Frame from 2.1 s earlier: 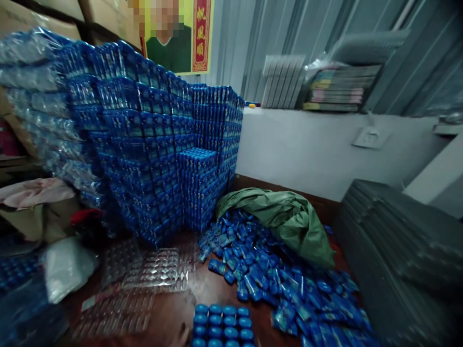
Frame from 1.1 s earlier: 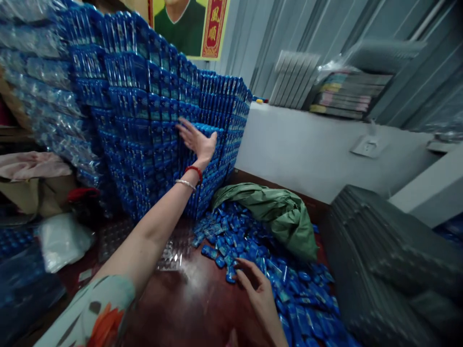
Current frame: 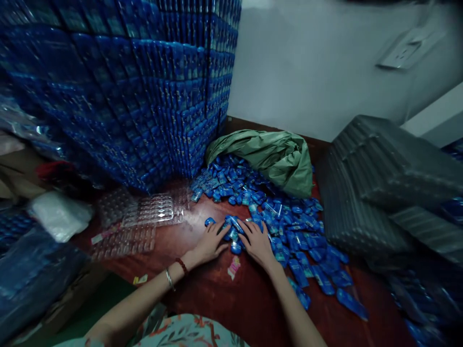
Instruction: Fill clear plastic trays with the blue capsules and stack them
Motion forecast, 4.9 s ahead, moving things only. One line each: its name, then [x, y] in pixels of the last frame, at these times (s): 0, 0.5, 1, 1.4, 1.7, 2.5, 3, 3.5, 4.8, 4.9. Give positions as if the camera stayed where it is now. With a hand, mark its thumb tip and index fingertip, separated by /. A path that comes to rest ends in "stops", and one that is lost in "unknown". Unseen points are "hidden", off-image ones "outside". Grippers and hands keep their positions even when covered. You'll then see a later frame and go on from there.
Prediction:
clear plastic tray: [176, 200] [177, 195] [216, 245] [203, 270] [207, 276] stops
blue capsule: hidden hidden [208, 231] [208, 231] [208, 233] [195, 248] [205, 255] hidden [217, 240] [217, 240]
blue capsule: hidden hidden hidden hidden [236, 230] [221, 261] [220, 258] hidden [226, 241] [226, 241]
blue capsule: hidden hidden hidden hidden hidden [236, 222] [236, 222] [236, 222] [242, 209] [241, 206]
left hand: [228, 245]/[232, 227] [204, 191]/[205, 181] [196, 251]/[211, 243] [198, 299]/[206, 279] [205, 247]/[208, 237] [192, 255]/[195, 242] [190, 261]/[202, 253] [192, 267]/[199, 265] [240, 210]/[246, 210] [237, 210]/[245, 207]
right hand: [240, 234]/[237, 219] [222, 244]/[220, 229] [243, 249]/[236, 245] [218, 237]/[223, 228] [233, 233]/[236, 227] [224, 272]/[224, 256] [222, 264]/[226, 265] [215, 267]/[213, 269] [248, 228]/[246, 218] [253, 231]/[252, 221]

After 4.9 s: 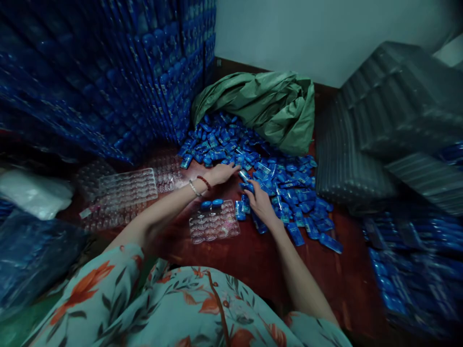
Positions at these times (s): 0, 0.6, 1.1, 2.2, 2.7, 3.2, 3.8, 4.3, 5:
blue capsule: [233, 169] [202, 214] [205, 212] [191, 209] stops
blue capsule: [247, 187] [218, 213] [212, 213] [201, 212] stops
blue capsule: hidden hidden hidden [189, 172] [187, 216] [191, 220] stops
blue capsule: hidden hidden hidden [243, 206] [234, 214] [203, 220] [199, 222] [215, 210] [215, 210]
blue capsule: hidden hidden hidden [201, 167] [201, 167] [201, 167] [201, 167] [204, 165] [180, 231]
blue capsule: hidden hidden hidden hidden hidden [226, 216] [226, 216] [229, 218] [203, 229]
left hand: [229, 173]/[238, 169] [193, 219]/[202, 211] [203, 219]/[210, 215] [190, 174]/[189, 172] [181, 219]/[190, 214] [184, 225]/[193, 221] [175, 213]/[183, 204] [205, 171]/[206, 160] [179, 238]/[179, 230]
right hand: [245, 192]/[245, 182] [224, 218]/[216, 211] [217, 218]/[211, 210] [246, 214]/[239, 197] [241, 217]/[240, 213] [211, 228]/[201, 219] [210, 228]/[203, 217] [227, 221]/[231, 219] [213, 235]/[205, 228]

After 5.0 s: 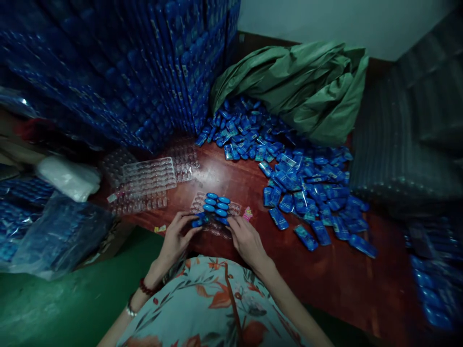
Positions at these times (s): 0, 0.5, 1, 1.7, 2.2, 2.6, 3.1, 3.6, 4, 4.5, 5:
blue capsule: [200, 221] [210, 216] [213, 216] hidden hidden hidden [227, 201] stops
blue capsule: [222, 221] [220, 217] [222, 218] hidden hidden [236, 204] stops
blue capsule: hidden hidden hidden hidden hidden hidden [275, 186] [258, 222] [218, 206] [222, 206] [223, 204]
blue capsule: hidden hidden hidden hidden hidden hidden [294, 201] [280, 225] [229, 212] [233, 211] [238, 210]
left hand: [198, 227]/[198, 219] [207, 226]/[216, 221] [210, 225]/[214, 216] [215, 215]/[219, 216] [215, 211]/[222, 210] [237, 207]/[235, 203] [273, 202]/[277, 185] [248, 221]/[262, 217] [210, 212]/[222, 206] [217, 212]/[226, 210] [224, 216]/[232, 205]
right hand: [232, 227]/[224, 219] [223, 223]/[219, 223] [230, 222]/[223, 220] [232, 215]/[227, 213] [232, 211]/[226, 207] [265, 207]/[262, 193] [286, 201]/[293, 194] [284, 230]/[289, 225] [240, 218]/[231, 209] [235, 216]/[229, 211] [259, 226]/[256, 211]

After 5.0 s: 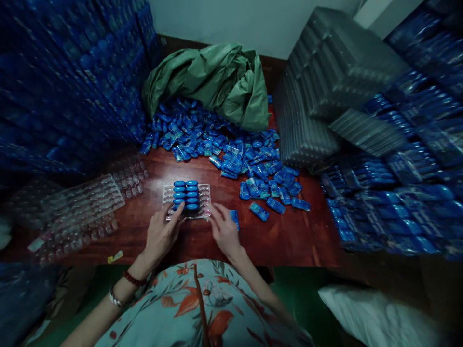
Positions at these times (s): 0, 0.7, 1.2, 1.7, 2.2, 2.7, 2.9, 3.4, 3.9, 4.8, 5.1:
blue capsule: hidden [213, 248] [168, 232] [172, 220] [178, 219] [188, 215] stops
blue capsule: [234, 220] [239, 219] [222, 224] [192, 217] [191, 218] [201, 215] stops
blue capsule: hidden hidden hidden hidden hidden hidden hidden [229, 161] [188, 166] [167, 187] [168, 186]
blue capsule: hidden hidden hidden hidden hidden hidden hidden [243, 174] [243, 175] [215, 187] [215, 184]
left hand: [181, 219]/[185, 205] [214, 254]/[218, 239] [164, 236]/[166, 227] [161, 231]/[171, 218] [173, 230]/[186, 221] [180, 222]/[191, 213] [191, 189]/[197, 185] [224, 172]/[233, 166] [188, 170]/[190, 160] [164, 187]/[165, 179] [163, 186]/[166, 176]
right hand: [215, 217]/[210, 204] [238, 221]/[243, 215] [227, 223]/[230, 215] [201, 221]/[192, 216] [193, 223]/[189, 223] [211, 214]/[204, 203] [234, 177]/[233, 165] [245, 177]/[244, 166] [237, 178]/[240, 169] [214, 189]/[216, 181] [219, 186]/[218, 183]

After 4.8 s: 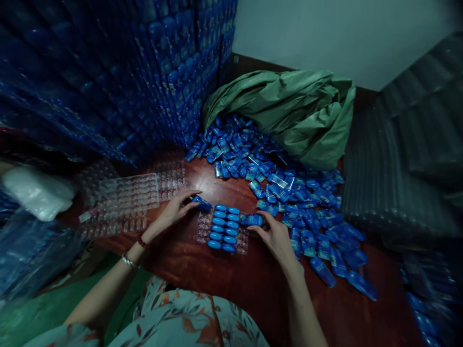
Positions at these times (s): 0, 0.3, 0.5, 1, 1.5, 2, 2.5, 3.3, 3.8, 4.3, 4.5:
blue capsule: hidden hidden hidden hidden hidden [242, 184] [200, 211] [207, 209] stops
blue capsule: hidden hidden hidden hidden [270, 206] [272, 223] [246, 227] stops
blue capsule: hidden hidden hidden hidden hidden hidden hidden [220, 169] [220, 169] [214, 177] [195, 181]
blue capsule: hidden hidden hidden hidden hidden hidden hidden hidden hidden [226, 175] [250, 186]
left hand: [199, 203]/[201, 193] [198, 203]/[204, 192] [200, 207]/[210, 204] [208, 211]/[218, 209] [246, 193]/[252, 191] [238, 187]/[243, 185] [194, 214]/[197, 210] [203, 215]/[208, 216] [213, 176]/[214, 170] [219, 185]/[218, 169] [198, 184]/[195, 178]
right hand: [250, 223]/[254, 212] [257, 221]/[255, 216] [256, 219]/[254, 215] [250, 215]/[245, 215] [269, 213]/[268, 204] [272, 232]/[269, 222] [259, 234]/[247, 223] [247, 233]/[238, 230] [246, 209]/[244, 203] [230, 180]/[222, 174] [254, 194]/[250, 183]

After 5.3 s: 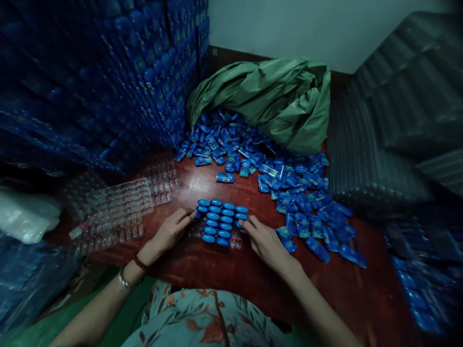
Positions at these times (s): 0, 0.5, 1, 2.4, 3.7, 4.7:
blue capsule: [225, 177] [225, 177] [225, 177] [194, 220] stops
blue capsule: hidden [274, 235] [275, 236] [234, 229] [238, 230] [238, 230]
blue capsule: hidden hidden hidden hidden [229, 168] [193, 231]
blue capsule: hidden hidden hidden [282, 238] [262, 245] [238, 241]
left hand: [190, 222]/[200, 216] [196, 221]/[205, 216] [220, 182]/[221, 180] [189, 228]/[196, 229] [229, 172]/[233, 168] [187, 239]/[197, 232]
right hand: [253, 232]/[237, 226] [250, 236]/[236, 230] [270, 237]/[272, 230] [241, 234]/[234, 236] [261, 248]/[263, 242] [257, 252]/[240, 244]

